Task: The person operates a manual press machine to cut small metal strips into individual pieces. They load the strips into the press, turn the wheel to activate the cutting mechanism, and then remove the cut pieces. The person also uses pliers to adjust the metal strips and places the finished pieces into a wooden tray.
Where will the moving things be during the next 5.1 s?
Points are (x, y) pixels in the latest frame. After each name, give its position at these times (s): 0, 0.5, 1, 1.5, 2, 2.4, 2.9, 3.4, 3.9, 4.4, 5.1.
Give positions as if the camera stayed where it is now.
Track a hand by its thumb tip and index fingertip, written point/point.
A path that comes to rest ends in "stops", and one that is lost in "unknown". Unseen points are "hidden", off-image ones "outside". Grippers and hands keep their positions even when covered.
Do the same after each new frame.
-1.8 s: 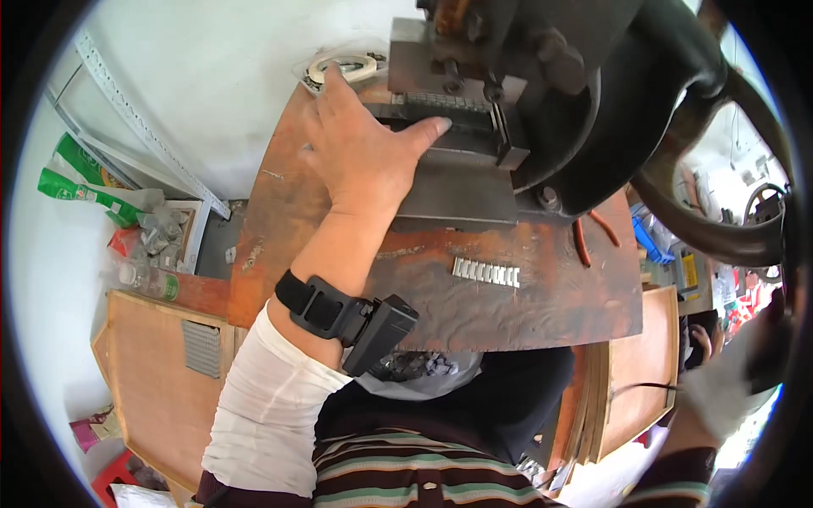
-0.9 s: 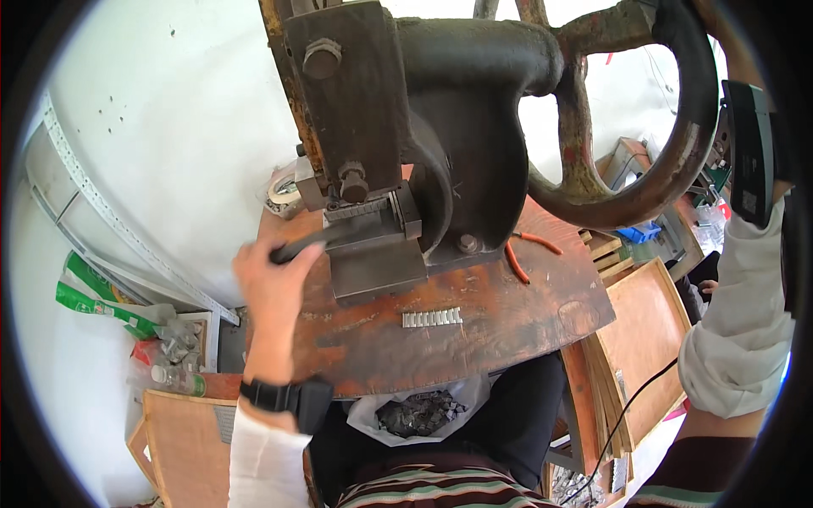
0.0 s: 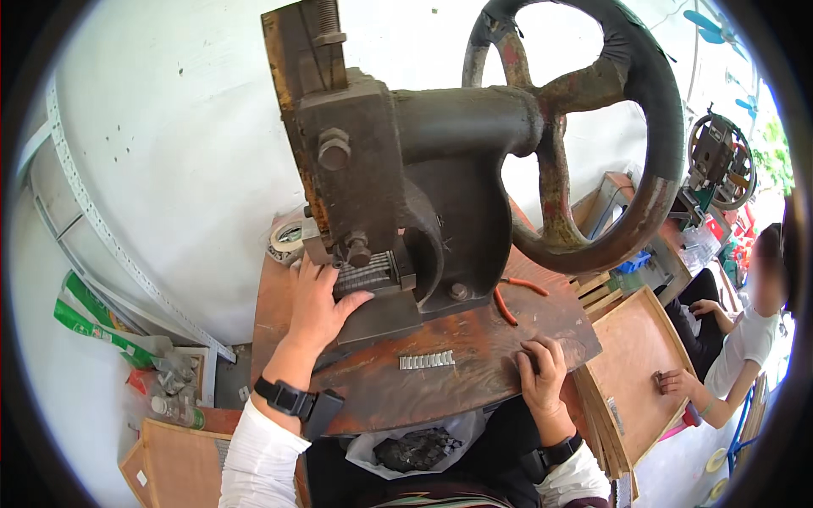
ribbed block of metal strips: (365, 272) (357, 272) (350, 387) (385, 384) (366, 364) (360, 366) (358, 371) stops
narrow segmented metal strip: (427, 361) (427, 361) (427, 361) (432, 360) (423, 360) (424, 358) (426, 356) (448, 363) (442, 371) (434, 373) (434, 375)
left hand: (370, 295)/(346, 267) (363, 280)/(349, 265) (351, 403)/(334, 388) (390, 399)/(370, 368) (369, 373)/(350, 350) (359, 370)/(340, 351) (401, 382)/(399, 361) (423, 375)/(425, 362) (425, 379)/(421, 373) (419, 377)/(413, 374) (420, 382)/(415, 377)
right hand: (520, 358)/(528, 348) (516, 356)/(522, 351) (460, 367)/(463, 355) (437, 366)/(440, 343) (427, 364)/(430, 345) (424, 365)/(432, 344) (427, 362)/(435, 343) (449, 368)/(450, 359) (450, 368)/(444, 354) (445, 376)/(442, 366) (444, 375)/(443, 365)

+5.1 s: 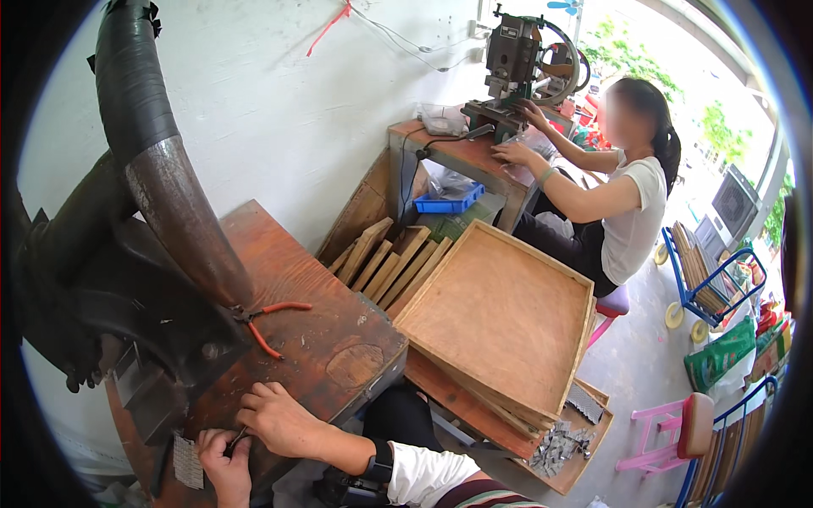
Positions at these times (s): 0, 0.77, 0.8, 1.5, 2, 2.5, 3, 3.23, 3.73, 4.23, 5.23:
narrow segmented metal strip: (236, 439) (236, 441) (236, 441) (244, 439) (249, 437) (263, 427) (260, 435) (264, 429) stops
orange-handled pliers: (264, 321) (264, 321) (264, 321) (264, 321) (264, 321) (264, 321) (264, 321) (264, 325) (310, 375) (272, 425) (279, 428)
left hand: (246, 445)/(236, 442) (246, 446)/(236, 441) (246, 446)/(236, 441) (248, 433)/(242, 430) (258, 437)/(248, 429) (262, 436)/(252, 430) (267, 438)/(258, 436) stops
right hand: (255, 432)/(248, 423) (251, 433)/(250, 426) (251, 433)/(250, 426) (253, 427)/(251, 416) (268, 428)/(262, 419) (277, 421)/(265, 414) (276, 424)/(265, 409) (276, 349)/(272, 295) (322, 376)/(307, 355) (301, 416)/(279, 401) (299, 422)/(294, 409)

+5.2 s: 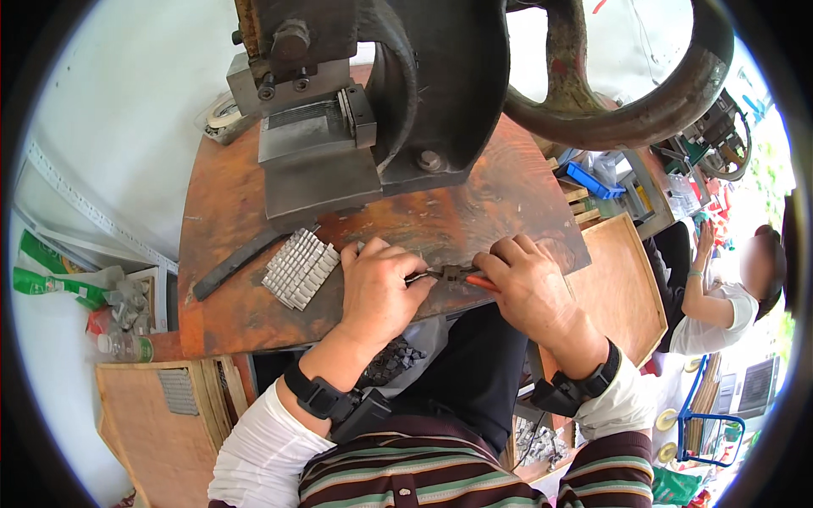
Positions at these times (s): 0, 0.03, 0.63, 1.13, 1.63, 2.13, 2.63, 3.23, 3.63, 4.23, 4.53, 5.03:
orange-handled pliers: (467, 276) (468, 275) (491, 228) (491, 228) (491, 228) (491, 228) (491, 228) (491, 228) (491, 228) (491, 228) (491, 228) (477, 233)
left hand: (428, 281)/(421, 272) (428, 282)/(421, 273) (428, 282)/(419, 275) (411, 282)/(407, 273) (414, 282)/(410, 274) (421, 280)/(414, 272) (421, 281)/(415, 271) (415, 279)/(413, 271) stops
right hand: (481, 279)/(483, 264) (481, 280)/(484, 262) (455, 270)/(454, 246) (436, 275)/(438, 264) (436, 277)/(436, 267) (437, 279)/(429, 263) (439, 278)/(437, 248) (438, 275)/(433, 246) (437, 273)/(434, 241) (433, 276)/(436, 237) (432, 277)/(434, 238) (475, 267)/(483, 214)

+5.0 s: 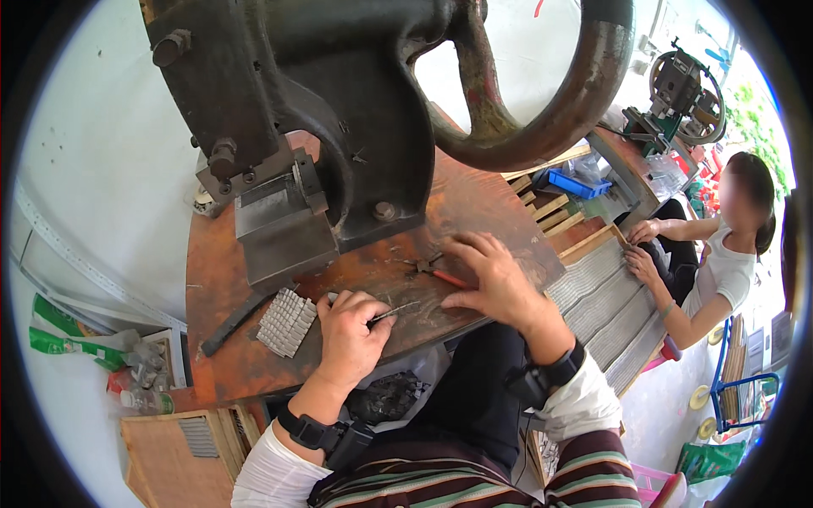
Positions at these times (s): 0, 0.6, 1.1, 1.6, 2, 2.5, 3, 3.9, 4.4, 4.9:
narrow segmented metal strip: (393, 311) (380, 311) (370, 315) (370, 309) (373, 312) (371, 311) (364, 311) (397, 310) (397, 332) (409, 355)
left hand: (390, 320)/(387, 315) (383, 318)/(375, 315) (374, 324)/(367, 319) (378, 308)/(371, 305) (377, 310)/(369, 307) (377, 310)/(368, 309) (373, 315)/(364, 310) (392, 317)/(385, 311) (399, 343)/(397, 332) (404, 361)/(410, 355)
right hand: (447, 300)/(446, 249) (403, 315)/(401, 304) (391, 319)/(392, 310) (391, 310)/(389, 301) (391, 311)/(388, 299) (389, 312)/(389, 301) (397, 322)/(386, 306) (408, 315)/(407, 303) (414, 335)/(414, 326) (420, 358)/(418, 355)

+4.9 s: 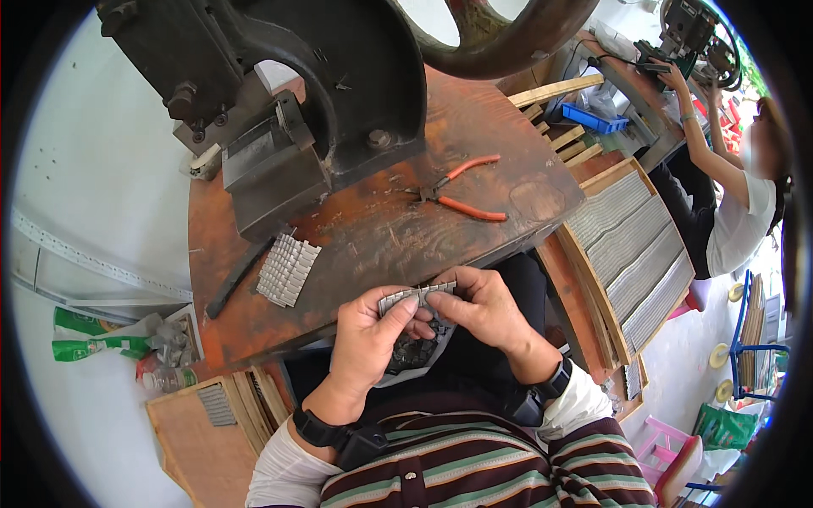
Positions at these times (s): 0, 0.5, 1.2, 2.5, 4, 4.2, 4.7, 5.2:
narrow segmented metal strip: (417, 295) (416, 303) (410, 303) (408, 307) (407, 298) (391, 292) (351, 268) (364, 235)
left hand: (411, 301)/(418, 294) (409, 310)/(418, 303) (403, 308)/(415, 303) (405, 310)/(415, 309) (397, 306)/(408, 296) (389, 306)/(377, 294) (308, 288)/(276, 275) (309, 282)/(273, 249)
right hand: (429, 297)/(428, 295) (426, 304)/(424, 304) (418, 301)/(421, 305) (419, 306)/(427, 312) (428, 294)/(421, 290) (414, 290)/(412, 277) (377, 255)/(381, 247) (393, 225)/(393, 209)

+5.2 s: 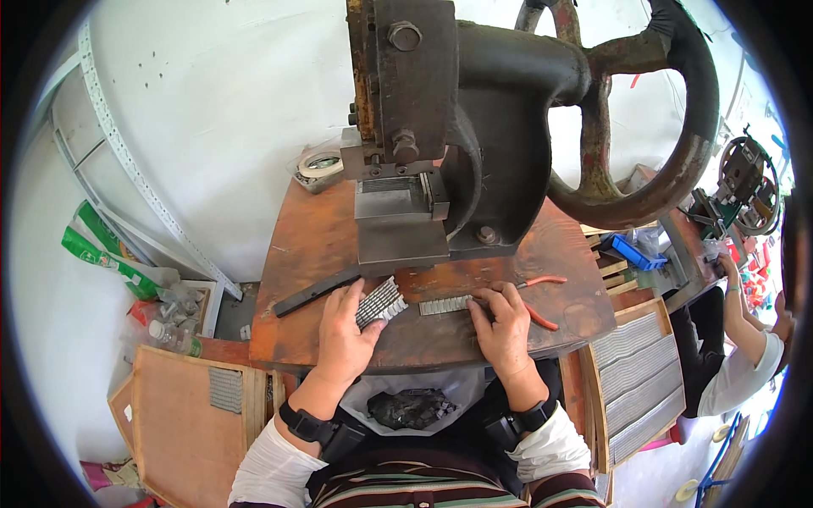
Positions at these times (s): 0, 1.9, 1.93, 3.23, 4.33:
ribbed block of metal strips: (380, 304) (374, 303) (374, 302) (403, 407) (228, 392)
narrow segmented metal strip: (446, 305) (438, 291) (436, 290) (454, 287) (468, 288)
left hand: (380, 323)/(364, 284) (385, 320)/(376, 285) (387, 318)/(376, 283) (401, 410)/(399, 411) (226, 389)/(220, 377)
right hand: (472, 305)/(478, 293) (455, 308)/(458, 292) (453, 307)/(457, 293) (472, 302)/(475, 296) (491, 300)/(490, 291)

